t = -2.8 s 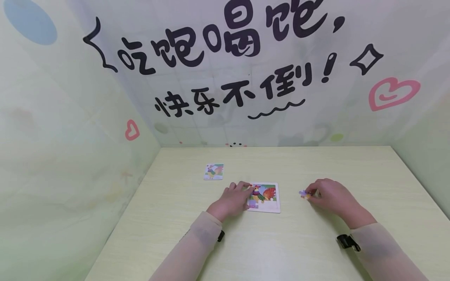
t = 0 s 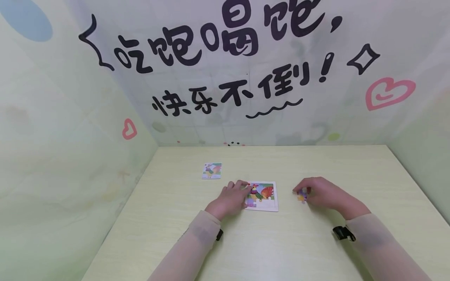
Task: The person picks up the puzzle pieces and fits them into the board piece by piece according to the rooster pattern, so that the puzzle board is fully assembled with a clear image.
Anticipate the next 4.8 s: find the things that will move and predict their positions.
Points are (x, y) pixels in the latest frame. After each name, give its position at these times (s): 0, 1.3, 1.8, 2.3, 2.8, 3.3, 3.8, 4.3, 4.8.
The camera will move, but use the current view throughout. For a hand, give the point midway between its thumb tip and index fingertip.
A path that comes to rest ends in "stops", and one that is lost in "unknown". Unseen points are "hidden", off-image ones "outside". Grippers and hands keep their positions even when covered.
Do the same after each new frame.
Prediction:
purple and yellow puzzle piece: (302, 194) (301, 194) (298, 195) (285, 197) (271, 200) (262, 202) (259, 203) stops
right hand: (303, 197) (304, 196) (302, 197) (288, 200) (274, 203) (266, 206) (262, 206) stops

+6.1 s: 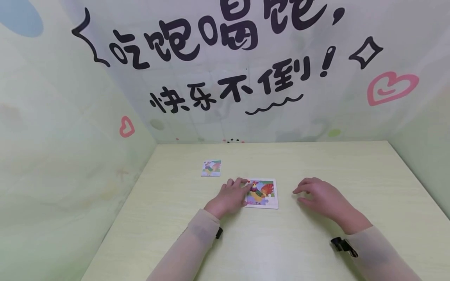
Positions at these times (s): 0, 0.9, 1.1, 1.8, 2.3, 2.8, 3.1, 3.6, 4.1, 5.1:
purple and green corner puzzle piece: (322, 193) (322, 193) (322, 193) (322, 194) (321, 183) (314, 190) (310, 192) (300, 198) (292, 200) (269, 200)
right hand: (300, 199) (322, 198) (323, 198) (323, 201) (322, 189) (316, 195) (313, 196) (303, 202) (295, 205) (273, 205)

